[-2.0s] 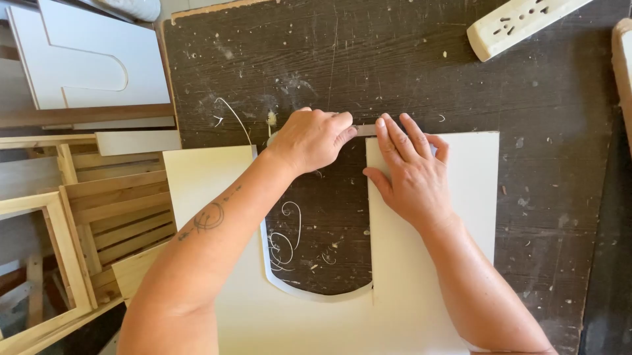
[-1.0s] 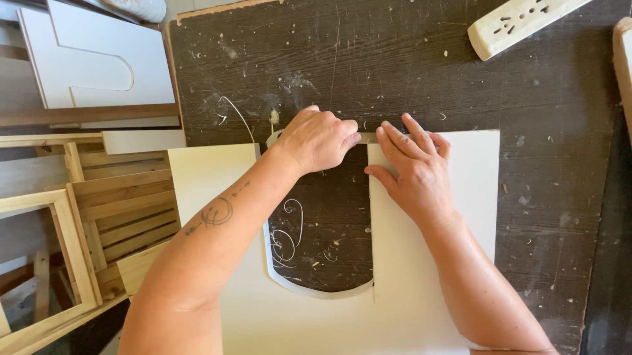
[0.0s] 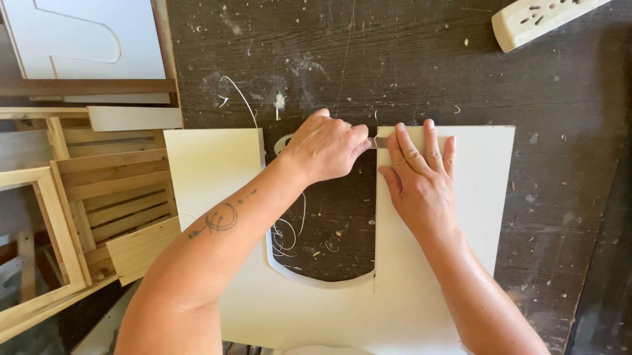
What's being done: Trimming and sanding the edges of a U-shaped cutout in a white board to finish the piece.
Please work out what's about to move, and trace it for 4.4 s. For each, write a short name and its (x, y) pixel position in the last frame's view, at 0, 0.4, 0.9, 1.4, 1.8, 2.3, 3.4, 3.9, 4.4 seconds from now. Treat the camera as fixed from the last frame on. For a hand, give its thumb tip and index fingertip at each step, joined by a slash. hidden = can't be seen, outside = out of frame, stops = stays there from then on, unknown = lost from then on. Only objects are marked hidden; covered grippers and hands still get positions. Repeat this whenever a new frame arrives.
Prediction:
utility knife: (334, 144) (334, 154) (333, 177) (334, 206) (336, 234) (336, 257) (339, 252) (250, 243) (303, 258)
left hand: (371, 144)/(355, 146) (371, 154)/(356, 156) (369, 179)/(357, 178) (369, 210)/(356, 208) (368, 240)/(354, 235) (367, 266)/(355, 259) (373, 269)/(357, 262) (271, 262)/(274, 244) (308, 282)/(328, 280)
right hand: (379, 166)/(391, 135) (381, 174)/(389, 146) (384, 198)/(388, 172) (385, 227)/(387, 204) (386, 256)/(385, 235) (387, 283)/(385, 262) (386, 288)/(385, 274) (336, 300)/(352, 293) (340, 300)/(362, 300)

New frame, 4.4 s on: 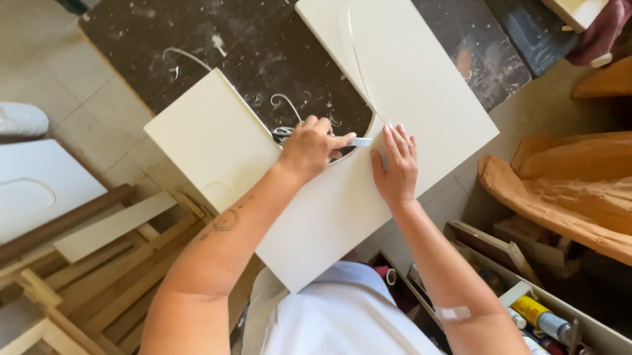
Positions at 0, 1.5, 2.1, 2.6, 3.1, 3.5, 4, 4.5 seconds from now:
utility knife: (322, 139) (339, 116) (342, 114) (343, 101) (335, 117) (343, 107) stops
left hand: (340, 155)/(351, 138) (343, 125)/(366, 119) (350, 124)/(370, 114) (357, 110)/(367, 91) (355, 114)/(345, 119) (366, 111)/(360, 113) (363, 122)/(357, 120) (364, 116)/(358, 113)
right hand: (373, 150)/(384, 128) (375, 133)/(398, 122) (379, 127)/(400, 118) (386, 124)/(401, 116) (365, 136)/(389, 114) (353, 140)/(391, 115) (348, 144)/(382, 118) (348, 140)/(384, 114)

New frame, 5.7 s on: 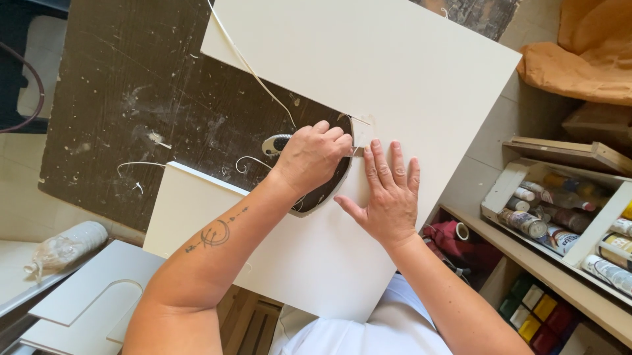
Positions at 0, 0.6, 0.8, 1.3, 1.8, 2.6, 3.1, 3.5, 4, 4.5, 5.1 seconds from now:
utility knife: (315, 148) (313, 159) (312, 161) (308, 164) (289, 150) (221, 194) (276, 161) (300, 146) (295, 135) (310, 147) (306, 153)
left hand: (339, 152)/(339, 150) (338, 164)/(336, 166) (337, 167)/(334, 169) (335, 168)/(331, 171) (314, 142)/(308, 146) (234, 200)/(231, 195) (286, 166)/(286, 165) (318, 154)/(315, 150) (312, 143)/(310, 142) (327, 161)/(324, 160) (324, 168)/(321, 163)
right hand: (335, 197)/(365, 149) (331, 216)/(360, 167) (331, 220)/(359, 172) (328, 225)/(356, 175) (329, 217)/(355, 168) (300, 231)/(310, 201) (309, 211)/(343, 185) (343, 180)/(357, 152) (353, 169)/(369, 151) (351, 183)/(375, 167) (336, 190)/(351, 170)

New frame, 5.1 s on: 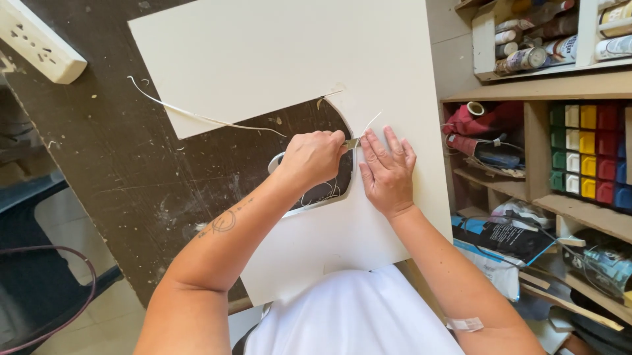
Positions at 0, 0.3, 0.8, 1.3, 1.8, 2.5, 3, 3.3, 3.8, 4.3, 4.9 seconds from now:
utility knife: (317, 153) (319, 158) (320, 167) (321, 159) (320, 153) (322, 169) (322, 178) (321, 184) (316, 192) (313, 188) (255, 190)
left hand: (340, 153)/(333, 151) (344, 157)/(337, 158) (347, 169)/(341, 169) (346, 159)/(340, 158) (346, 154)/(339, 152) (349, 170)/(343, 169) (348, 181)/(341, 180) (346, 187)/(341, 186) (341, 199)/(337, 197) (338, 201)/(334, 198) (280, 193)/(273, 192)
right hand: (360, 162)/(360, 138) (363, 165)/(362, 145) (364, 177)/(363, 159) (354, 181)/(366, 152) (351, 182)/(365, 145) (348, 200)/(367, 165) (349, 209)/(365, 176) (348, 216)/(364, 183) (345, 230)/(358, 199) (346, 235)/(351, 206) (338, 235)/(346, 201)

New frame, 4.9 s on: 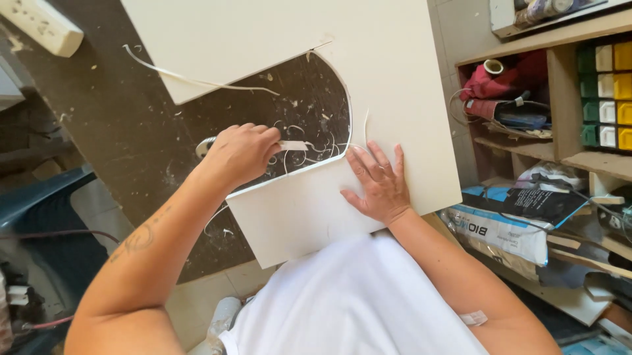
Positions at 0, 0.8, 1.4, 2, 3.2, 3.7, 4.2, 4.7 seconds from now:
utility knife: (252, 147) (182, 316) (79, 271) (72, 212) (316, 116) (317, 115) (317, 123) (318, 126)
left hand: (277, 148)/(271, 149) (190, 311)/(189, 313) (87, 271)/(87, 275) (93, 216)/(81, 216) (335, 123)/(327, 120) (339, 122)/(332, 118) (340, 132)/(334, 127) (340, 137)/(333, 132)
right hand: (340, 190)/(345, 154) (294, 208)/(292, 180) (246, 204)/(284, 183) (296, 147)/(340, 139) (348, 144)/(359, 120) (349, 138)/(356, 118) (351, 143)/(357, 130) (350, 148)/(357, 136)

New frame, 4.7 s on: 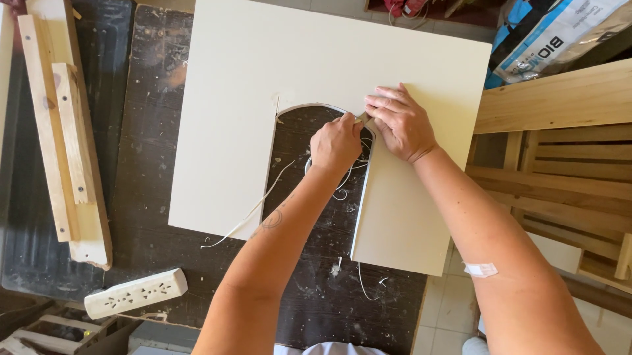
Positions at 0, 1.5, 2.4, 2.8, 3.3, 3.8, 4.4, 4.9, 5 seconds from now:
left hand: (359, 125)/(351, 129) (368, 134)/(359, 141) (360, 128)/(351, 135) (358, 126)/(350, 133) (363, 130)/(354, 136) (365, 132)/(355, 136) stops
right hand: (373, 119)/(366, 108) (384, 118)/(372, 116) (379, 132)/(368, 110) (376, 132)/(366, 108) (381, 128)/(372, 111) (386, 130)/(375, 115) (383, 129)/(372, 111) stops

